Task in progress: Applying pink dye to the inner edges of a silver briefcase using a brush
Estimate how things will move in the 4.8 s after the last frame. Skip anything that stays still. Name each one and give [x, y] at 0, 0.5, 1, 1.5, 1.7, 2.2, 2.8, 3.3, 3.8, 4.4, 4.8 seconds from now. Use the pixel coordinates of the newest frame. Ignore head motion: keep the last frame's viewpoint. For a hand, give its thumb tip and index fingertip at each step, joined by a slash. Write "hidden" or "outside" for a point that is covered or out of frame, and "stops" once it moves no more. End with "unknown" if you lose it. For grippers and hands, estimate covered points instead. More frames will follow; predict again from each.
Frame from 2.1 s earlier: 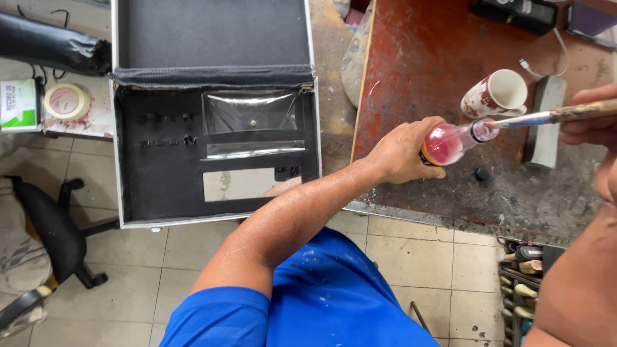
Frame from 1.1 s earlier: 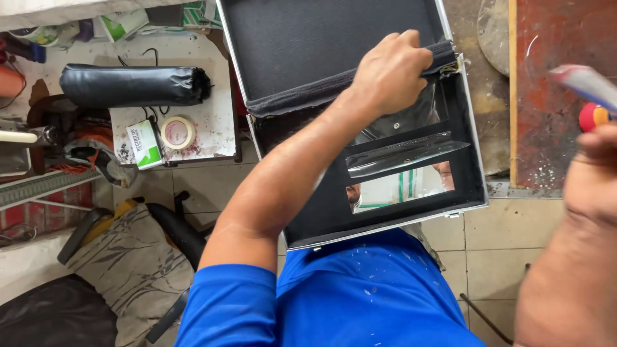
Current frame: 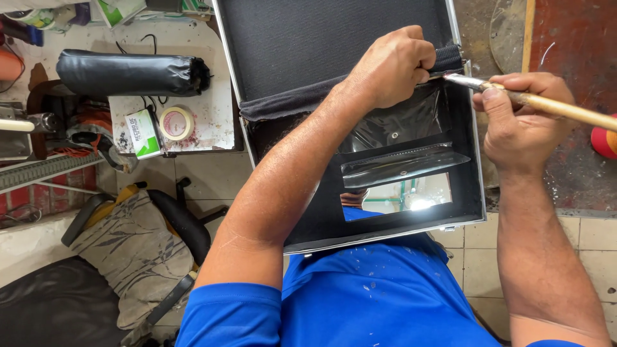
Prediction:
wooden-handled paintbrush: [545, 104] [543, 78] [542, 73] [544, 118] [540, 123] [536, 123] [544, 70] [544, 56] [554, 44] [560, 55] [560, 51]
left hand: [422, 72]/[420, 73] [417, 74]/[419, 70] [418, 74]/[420, 71] [417, 74]/[419, 72] [416, 74]/[420, 71] [415, 73]/[418, 72] [418, 74]/[418, 72] [415, 77]/[421, 81] [446, 77]/[436, 90] stops
right hand: [492, 84]/[509, 87] [507, 67]/[532, 66] [515, 64]/[543, 60] [498, 82]/[518, 95] [491, 85]/[508, 97] [476, 93]/[501, 96] [491, 69]/[522, 60] [497, 61]/[523, 46] [498, 51]/[520, 45] [503, 56]/[527, 49] [502, 55]/[530, 46]

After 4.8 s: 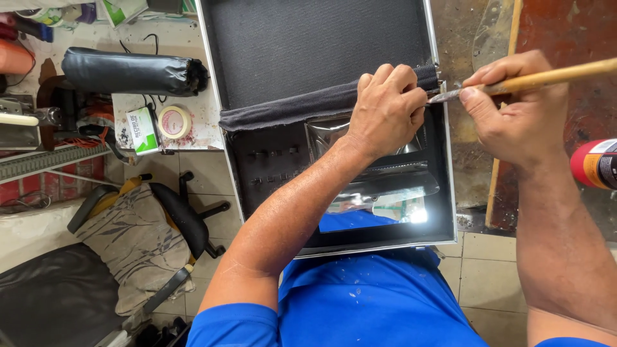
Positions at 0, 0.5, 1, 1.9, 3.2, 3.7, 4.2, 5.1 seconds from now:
wooden-handled paintbrush: [525, 83] [520, 84] [523, 67] [531, 94] [526, 113] [583, 173] outside outside
glass bottle of pink dye: [596, 164] [596, 164] [596, 164] [596, 164] [596, 164] outside outside outside
left hand: [417, 102]/[412, 109] [416, 106]/[410, 113] [416, 95]/[411, 99] [418, 119]/[414, 107] [407, 130]/[414, 121] [407, 135]/[409, 128] [595, 207]/outside outside
right hand: [472, 82]/[496, 76] [473, 85]/[501, 76] [472, 69]/[502, 63] [467, 90]/[491, 92] [456, 102]/[472, 110] [511, 136]/[528, 141] unknown

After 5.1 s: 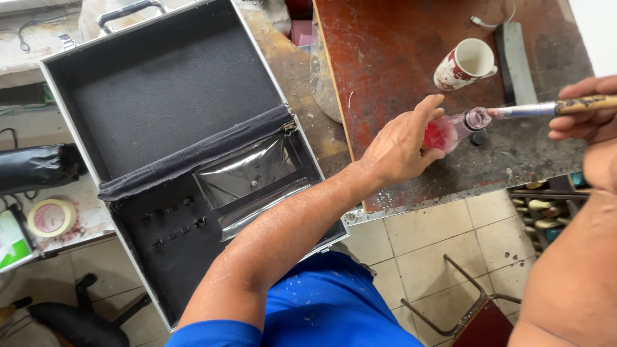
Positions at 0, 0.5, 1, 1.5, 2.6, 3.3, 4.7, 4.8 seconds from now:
wooden-handled paintbrush: [577, 105] [480, 125] [397, 142] [342, 99] [346, 112] [353, 123] [339, 110] [337, 106]
glass bottle of pink dye: [447, 131] [412, 147] stops
left hand: [438, 154]/[439, 100] [423, 159]/[421, 101] [294, 146]/[292, 147] [288, 135]/[286, 138] [279, 137]/[278, 131] [262, 128]/[261, 94] [264, 127]/[258, 106] [265, 128]/[258, 106]

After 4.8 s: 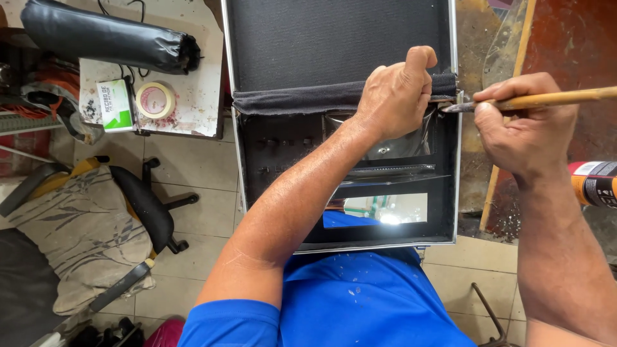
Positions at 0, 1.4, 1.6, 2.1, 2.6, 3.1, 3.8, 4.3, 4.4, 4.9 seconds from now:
wooden-handled paintbrush: [538, 99] [490, 41] stops
left hand: [418, 92]/[428, 64] [420, 100]/[434, 78] [421, 104]/[444, 79] [432, 106]/[449, 68] [426, 103]/[440, 76] [430, 99]/[449, 70] [417, 96]/[430, 79] [420, 96]/[439, 75] [423, 105]/[441, 68] [438, 92]/[442, 69]
right hand: [486, 98]/[498, 95] [456, 106]/[449, 88] [456, 105]/[447, 99] [455, 104]/[448, 103] [449, 98]/[444, 101] [446, 98]/[443, 100] [444, 102]/[439, 95] [445, 115]/[457, 92] [449, 116]/[459, 90] [452, 132]/[457, 119]

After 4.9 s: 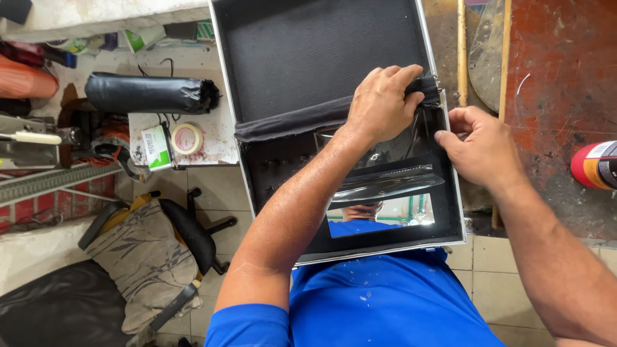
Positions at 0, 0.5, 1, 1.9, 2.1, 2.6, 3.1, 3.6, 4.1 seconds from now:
left hand: [421, 95]/[421, 73] [420, 95]/[421, 80] [421, 97]/[420, 78] [421, 95]/[428, 77] [426, 111]/[433, 93] [431, 101]/[429, 100] [428, 100]/[430, 98] [418, 102]/[419, 98] [418, 99]/[416, 102]
right hand: [439, 131]/[445, 118] [438, 112]/[443, 123] [430, 102]/[447, 114] [435, 126]/[432, 111] [439, 124]/[431, 111] [448, 128]/[434, 120] [436, 119]/[430, 98] [431, 118]/[429, 99] [433, 104]/[437, 84]

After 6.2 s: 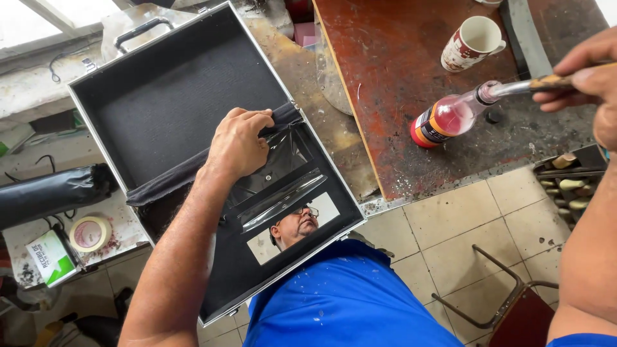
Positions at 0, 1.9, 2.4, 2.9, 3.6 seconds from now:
wooden-handled paintbrush: [569, 80] [405, 146] [305, 158] [314, 159] [302, 152]
left hand: [257, 141]/[272, 125] [255, 147]/[245, 129] [254, 133]/[254, 143] stops
right hand: [583, 72]/[567, 70] [440, 148]/[431, 138] [298, 149]/[299, 148] [300, 143]/[302, 150] [288, 138]/[294, 140]

